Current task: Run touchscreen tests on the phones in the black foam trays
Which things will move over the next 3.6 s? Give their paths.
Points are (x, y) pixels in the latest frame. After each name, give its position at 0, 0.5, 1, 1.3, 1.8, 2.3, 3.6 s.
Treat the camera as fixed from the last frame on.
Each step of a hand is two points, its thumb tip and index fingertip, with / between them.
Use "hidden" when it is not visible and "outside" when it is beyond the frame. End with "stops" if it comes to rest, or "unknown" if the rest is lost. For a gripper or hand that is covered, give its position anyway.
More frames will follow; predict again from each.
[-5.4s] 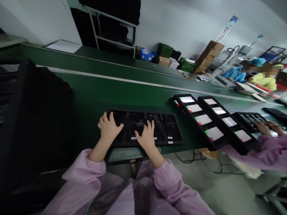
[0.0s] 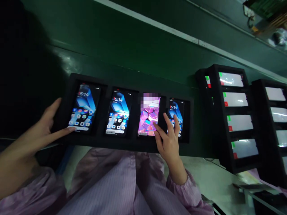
black foam tray holding four phones: (131, 113) (126, 115) (134, 113) (136, 113) (136, 113) (139, 114) (139, 114)
right hand: (156, 131)/(150, 123) (170, 134)/(162, 129) (140, 139)/(135, 135) (126, 136)/(123, 133) (133, 131)/(126, 127) (133, 127)/(127, 120) (125, 124)/(126, 113)

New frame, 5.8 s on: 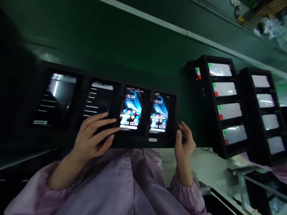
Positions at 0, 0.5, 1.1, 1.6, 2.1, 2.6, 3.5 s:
left hand: (108, 132)/(117, 128) (117, 133)/(123, 130) (120, 131)/(125, 125) (122, 132)/(126, 123) (120, 132)/(128, 129) (123, 130)/(128, 123) (130, 122)/(132, 111)
right hand: (180, 130)/(181, 122) (164, 132)/(157, 130) (175, 130)/(166, 125) (163, 123)/(162, 115) (159, 124)/(161, 115) (157, 123)/(161, 114) (160, 121)/(160, 115)

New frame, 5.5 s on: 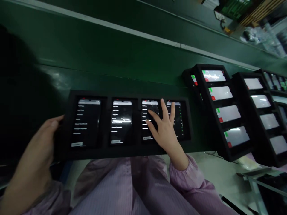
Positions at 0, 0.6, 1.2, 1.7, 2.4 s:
left hand: (54, 121)/(67, 117) (75, 103)/(69, 88) (76, 102)/(70, 89) (80, 119)/(65, 98) (71, 129)/(63, 105)
right hand: (148, 120)/(148, 111) (121, 118)/(122, 108) (130, 134)/(123, 128) (122, 135)/(119, 130) (125, 133)/(119, 129)

